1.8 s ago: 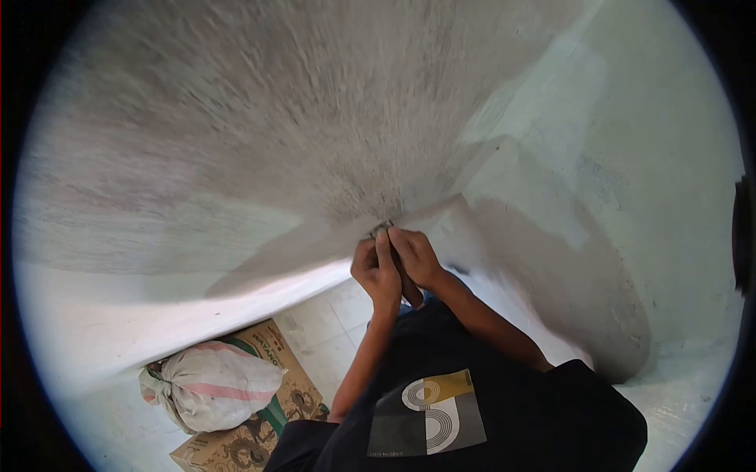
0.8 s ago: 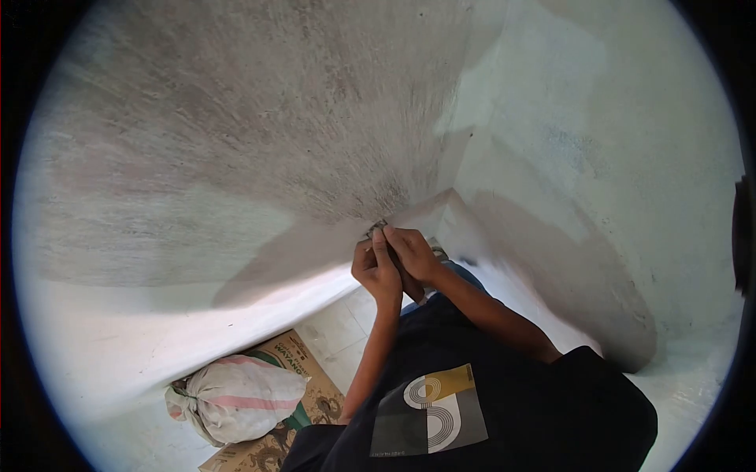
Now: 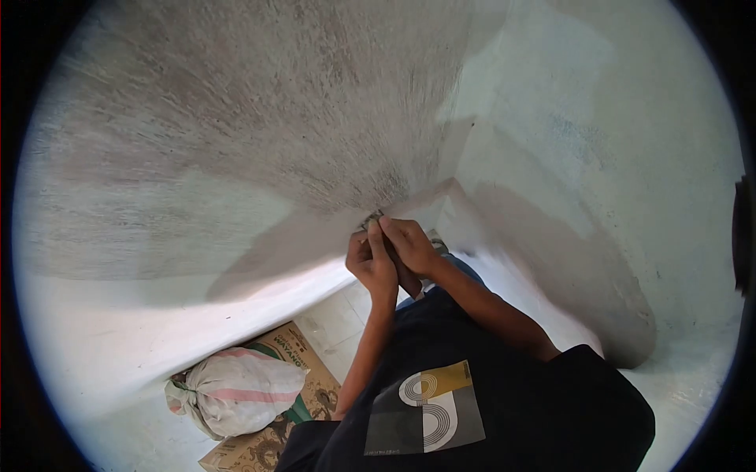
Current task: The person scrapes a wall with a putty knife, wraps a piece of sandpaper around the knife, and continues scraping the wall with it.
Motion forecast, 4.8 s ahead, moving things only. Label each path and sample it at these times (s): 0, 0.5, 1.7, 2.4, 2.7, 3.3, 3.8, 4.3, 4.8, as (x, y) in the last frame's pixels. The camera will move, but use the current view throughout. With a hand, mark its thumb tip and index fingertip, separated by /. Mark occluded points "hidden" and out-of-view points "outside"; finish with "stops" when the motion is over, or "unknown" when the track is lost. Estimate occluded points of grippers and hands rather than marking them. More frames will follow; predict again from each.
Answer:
putty knife with brown handle: (393, 256) (388, 260) (386, 259) (372, 263) stops
left hand: (374, 223)/(382, 228) (365, 230)/(375, 240) (365, 230)/(371, 241) (345, 233)/(356, 244) (343, 232)/(354, 245) (354, 229)/(363, 238) (347, 225)/(353, 235) stops
right hand: (386, 216)/(376, 233) (377, 222)/(376, 243) (372, 221)/(371, 243) (356, 224)/(357, 242) (362, 225)/(362, 245) (368, 221)/(367, 243) (359, 212)/(361, 234) (359, 216)/(360, 238) (359, 219)/(359, 241)

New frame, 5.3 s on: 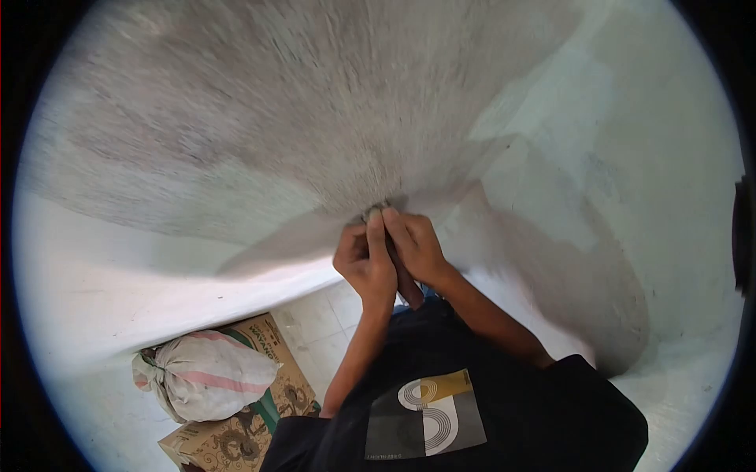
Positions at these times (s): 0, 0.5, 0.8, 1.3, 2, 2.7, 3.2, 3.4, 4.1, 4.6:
putty knife with brown handle: (395, 257) (392, 261) (390, 261) (394, 261) (401, 262) (399, 265) (409, 260) (415, 259) (418, 252) (397, 270)
left hand: (374, 220)/(381, 232) (372, 222)/(379, 238) (369, 219)/(376, 234) (376, 216)/(379, 230) (384, 222)/(387, 238) (387, 226)/(392, 240) (396, 225)/(399, 235) (404, 222)/(405, 233) (407, 215)/(410, 229) (380, 233)/(387, 241)
right hand: (388, 217)/(381, 237) (382, 216)/(373, 241) (383, 213)/(370, 237) (388, 210)/(378, 237) (393, 219)/(380, 243) (400, 222)/(381, 238) (407, 219)/(389, 237) (410, 218)/(396, 237) (422, 208)/(406, 231) (397, 237)/(387, 250)

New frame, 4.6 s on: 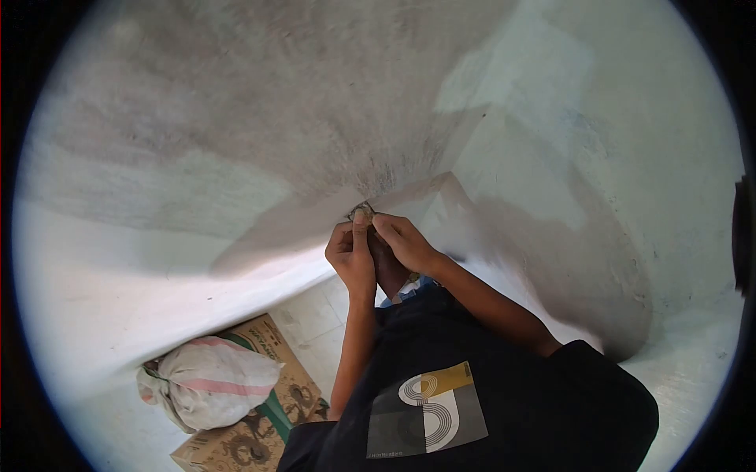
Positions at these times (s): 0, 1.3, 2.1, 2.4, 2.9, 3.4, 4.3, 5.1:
putty knife with brown handle: (380, 254) (388, 251) (384, 249) (383, 250) (384, 250) (388, 247) (402, 237) (403, 235)
left hand: (358, 217)/(367, 225) (371, 212)/(382, 219) (369, 212)/(376, 220) (366, 211)/(374, 220) (367, 212)/(376, 220) (375, 206)/(383, 214) (396, 200)/(400, 208) (396, 195)/(401, 205)
right hand: (377, 220)/(369, 235) (383, 204)/(372, 225) (379, 209)/(368, 228) (377, 207)/(367, 226) (380, 203)/(367, 223) (384, 201)/(371, 223) (405, 193)/(386, 213) (404, 189)/(390, 212)

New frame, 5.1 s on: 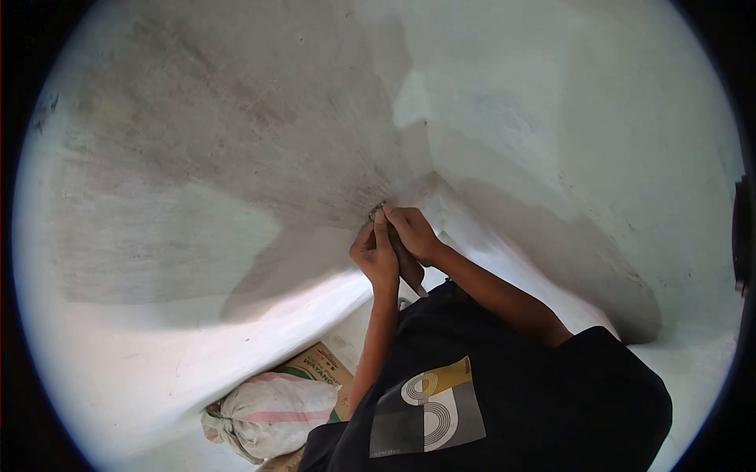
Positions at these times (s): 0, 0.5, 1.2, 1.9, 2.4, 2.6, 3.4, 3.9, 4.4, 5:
putty knife with brown handle: (399, 250) (385, 266) (363, 272) (352, 273) (356, 272) (367, 279) (372, 276) (376, 272) (382, 269) (391, 265)
left hand: (381, 216)/(390, 223) (358, 239)/(372, 241) (335, 243)/(349, 246) (328, 245)/(341, 249) (330, 243)/(343, 248) (340, 245)/(353, 251) (346, 242)/(360, 248) (351, 242)/(366, 248) (360, 241)/(373, 246) (368, 237)/(380, 240)
right hand: (388, 208)/(384, 231) (363, 227)/(365, 245) (349, 237)/(356, 256) (332, 233)/(338, 252) (341, 230)/(346, 248) (346, 238)/(350, 255) (353, 235)/(355, 253) (360, 236)/(360, 249) (367, 232)/(365, 247) (375, 230)/(374, 247)

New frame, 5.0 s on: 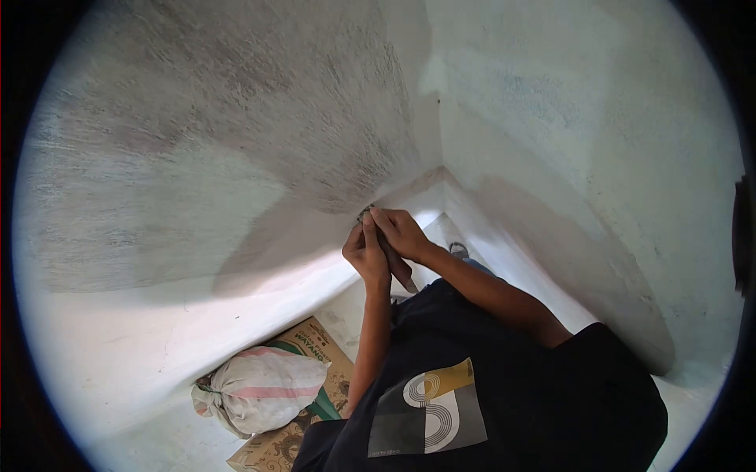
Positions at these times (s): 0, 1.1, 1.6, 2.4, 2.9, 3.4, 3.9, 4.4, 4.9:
putty knife with brown handle: (389, 250) (397, 240) (409, 237) (409, 236) (377, 256) (360, 269) (357, 267) stops
left hand: (366, 219)/(379, 223) (378, 205)/(389, 210) (389, 197)/(399, 205) (390, 197)/(401, 206) (349, 222)/(363, 226) (330, 234)/(342, 234) (329, 233)/(343, 234) (317, 223)/(332, 231) (318, 223)/(333, 236)
right hand: (374, 212)/(372, 230) (387, 198)/(384, 218) (398, 192)/(395, 212) (400, 187)/(394, 208) (358, 215)/(362, 230) (340, 226)/(347, 244) (338, 224)/(344, 238) (336, 219)/(342, 236) (331, 211)/(337, 229)

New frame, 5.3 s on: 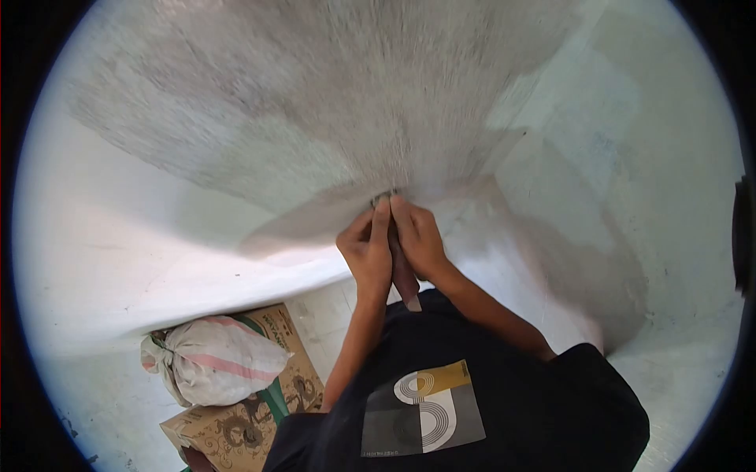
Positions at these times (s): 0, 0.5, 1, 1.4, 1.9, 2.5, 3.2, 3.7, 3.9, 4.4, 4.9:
left hand: (385, 202)/(396, 212) (387, 201)/(395, 215) (374, 209)/(381, 216) (372, 217)/(382, 225) (367, 212)/(376, 218) (376, 212)/(385, 221) (381, 212)/(390, 217) (380, 213)/(388, 226) (382, 214)/(391, 224) (374, 204)/(383, 208) (369, 202)/(380, 219)
right hand: (397, 199)/(388, 219) (401, 196)/(394, 218) (382, 204)/(378, 221) (384, 211)/(378, 230) (383, 211)/(378, 227) (387, 207)/(382, 223) (394, 208)/(386, 230) (390, 201)/(385, 222) (394, 209)/(389, 234) (389, 206)/(384, 223) (383, 198)/(372, 221)

